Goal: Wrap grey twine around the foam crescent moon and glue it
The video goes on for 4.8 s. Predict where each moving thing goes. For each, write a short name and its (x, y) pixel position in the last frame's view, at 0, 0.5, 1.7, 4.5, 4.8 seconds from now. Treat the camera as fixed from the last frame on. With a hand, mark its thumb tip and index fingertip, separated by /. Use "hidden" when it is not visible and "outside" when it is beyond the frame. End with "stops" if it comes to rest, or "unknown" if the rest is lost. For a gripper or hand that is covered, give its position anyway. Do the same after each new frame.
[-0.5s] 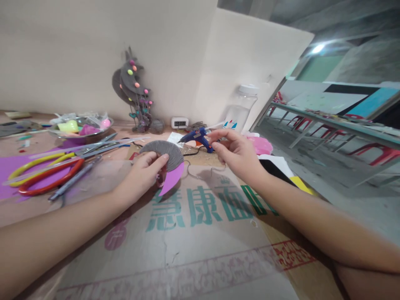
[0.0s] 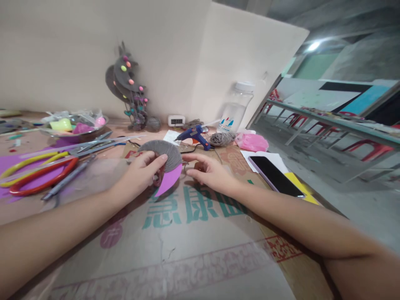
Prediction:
grey twine strand: (186, 166) (186, 169) (189, 174) (182, 173) (187, 172)
right hand: (186, 172)/(181, 158) (185, 172)/(181, 172) (210, 136)/(206, 139) (189, 191)/(198, 204) (190, 166)/(187, 158)

